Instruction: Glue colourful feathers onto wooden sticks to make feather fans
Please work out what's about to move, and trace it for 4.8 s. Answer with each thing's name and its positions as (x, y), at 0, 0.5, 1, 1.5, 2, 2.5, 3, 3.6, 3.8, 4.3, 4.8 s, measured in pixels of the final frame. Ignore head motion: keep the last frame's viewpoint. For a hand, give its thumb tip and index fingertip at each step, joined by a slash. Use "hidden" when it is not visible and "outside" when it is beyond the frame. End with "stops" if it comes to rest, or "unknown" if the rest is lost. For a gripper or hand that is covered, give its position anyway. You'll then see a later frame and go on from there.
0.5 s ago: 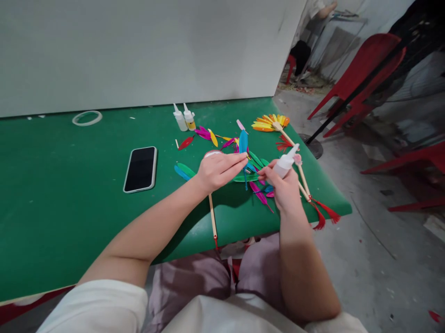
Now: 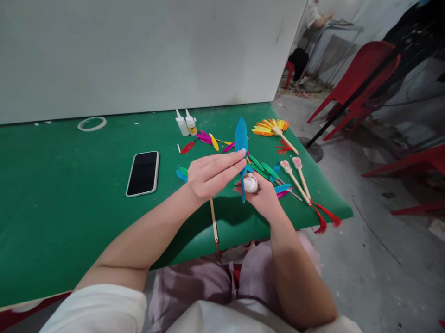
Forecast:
white glue bottle: (250, 184) (249, 187) (249, 190) (251, 190) (257, 185) (270, 172) (270, 172) (273, 172) (272, 170) (270, 170) (265, 172)
blue feather: (241, 144) (241, 146) (240, 146) (237, 143) (237, 149) (242, 154) stops
left hand: (235, 172)/(249, 165) (235, 169)/(247, 164) (236, 165)/(246, 162) (234, 162)/(244, 159) (235, 160)/(247, 158) (238, 157)/(243, 154) stops
right hand: (236, 189)/(242, 184) (234, 192)/(238, 186) (237, 194)/(239, 189) (237, 195)/(240, 190) (240, 189)/(247, 183) (262, 177)/(267, 167) (266, 176)/(262, 168) (268, 175)/(266, 168) (267, 174)/(266, 167) (265, 174)/(264, 168) (259, 176)/(260, 168)

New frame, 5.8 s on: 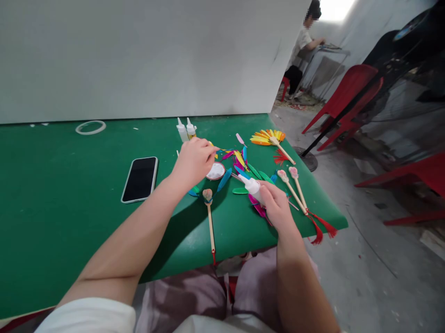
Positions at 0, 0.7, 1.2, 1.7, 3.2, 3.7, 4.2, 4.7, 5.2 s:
white glue bottle: (254, 189) (248, 160) (231, 180) (231, 199) (235, 187) (234, 177) (235, 180) stops
blue feather: (221, 150) (208, 170) (208, 171) (219, 172) (222, 179) (220, 185) stops
wooden fan stick with blue and green feathers: (211, 222) (211, 222) (211, 222) (211, 222) (211, 222) (211, 222) (211, 233) stops
left hand: (216, 152)/(219, 152) (200, 169)/(203, 168) (208, 174)/(208, 173) (219, 177)/(220, 173) (221, 183)/(224, 169) (220, 186)/(223, 169) (212, 240)/(213, 232) (210, 245)/(213, 229) (207, 246)/(214, 231)
right hand: (258, 187)/(250, 184) (233, 163)/(241, 164) (216, 173)/(219, 182) (222, 182)/(223, 198) (232, 169)/(229, 181) (228, 158)/(226, 174) (230, 160)/(227, 176) (233, 162)/(227, 177) (232, 163)/(226, 177)

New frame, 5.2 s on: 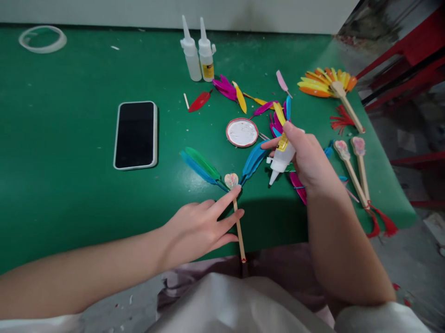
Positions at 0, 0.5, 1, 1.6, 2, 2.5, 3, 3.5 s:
white glue bottle: (282, 157) (280, 156) (278, 155) (277, 151) (301, 148) (287, 156) (285, 157) (280, 158)
right hand: (286, 123)/(264, 145) (282, 122)/(264, 145) (280, 122)/(263, 145) (279, 122)/(265, 145) (319, 108)/(293, 141) (291, 122)/(273, 151) (287, 126)/(273, 152) (280, 126)/(270, 154)

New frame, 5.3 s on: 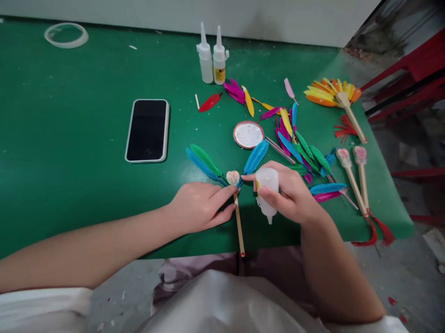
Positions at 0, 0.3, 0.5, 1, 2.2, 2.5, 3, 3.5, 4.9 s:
white glue bottle: (267, 191) (263, 194) (260, 197) (299, 163) (276, 165) (278, 166) (278, 168) stops
blue feather: (254, 159) (253, 159) (253, 159) (255, 159) (250, 163) (251, 162) (247, 161) (249, 165) (251, 171)
wooden fan stick with blue and green feathers: (238, 213) (237, 213) (237, 213) (238, 213) (235, 224) (235, 224) (235, 224) (235, 224) (235, 231)
left hand: (234, 206)/(235, 191) (235, 207)/(235, 193) (235, 206)/(235, 193) (234, 208)/(237, 187) (239, 168)/(247, 145) (251, 163)/(253, 131) (246, 163)/(249, 136) (247, 165)/(252, 140) (227, 210)/(236, 201)

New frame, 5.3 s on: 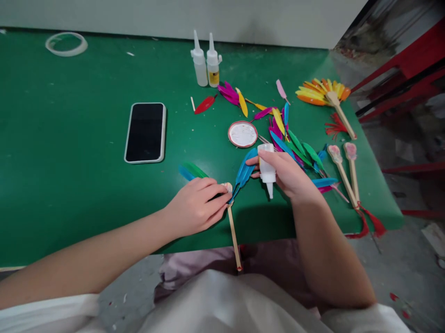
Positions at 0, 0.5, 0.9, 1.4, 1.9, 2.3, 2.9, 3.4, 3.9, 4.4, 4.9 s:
white glue bottle: (267, 166) (266, 167) (266, 166) (266, 166) (266, 167) (267, 165) (277, 156) (274, 159) (267, 165) (268, 167) (267, 170)
left hand: (224, 206)/(233, 197) (228, 207)/(233, 197) (229, 206)/(231, 197) (229, 207)/(233, 200) (229, 208)/(234, 202) (228, 207)/(234, 201) (231, 216)/(240, 205) (231, 222)/(239, 211) (232, 221)/(239, 212) (244, 170)/(242, 137) (245, 170)/(243, 139)
right hand: (256, 151)/(249, 163) (255, 151)/(248, 163) (255, 151)/(249, 163) (256, 151)/(249, 162) (256, 151)/(249, 162) (255, 152)/(249, 162) (270, 141)/(262, 151) (268, 142)/(259, 155) (258, 150)/(250, 161) (258, 152)/(250, 164) (255, 156)/(251, 168)

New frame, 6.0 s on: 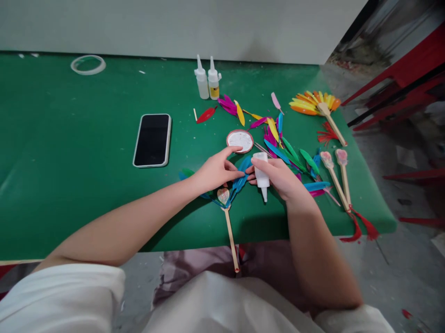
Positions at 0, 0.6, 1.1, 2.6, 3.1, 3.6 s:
white glue bottle: (261, 173) (260, 173) (260, 173) (259, 173) (279, 164) (269, 177)
left hand: (244, 176)/(243, 150) (243, 175)/(245, 154) (228, 219)/(232, 204) (227, 212)/(232, 203) (224, 213)/(231, 200) (225, 216)/(231, 203)
right hand: (251, 160)/(248, 171) (249, 160)/(245, 169) (249, 160)/(245, 170) (248, 160)/(245, 170) (272, 147)/(264, 158) (257, 168)/(257, 181)

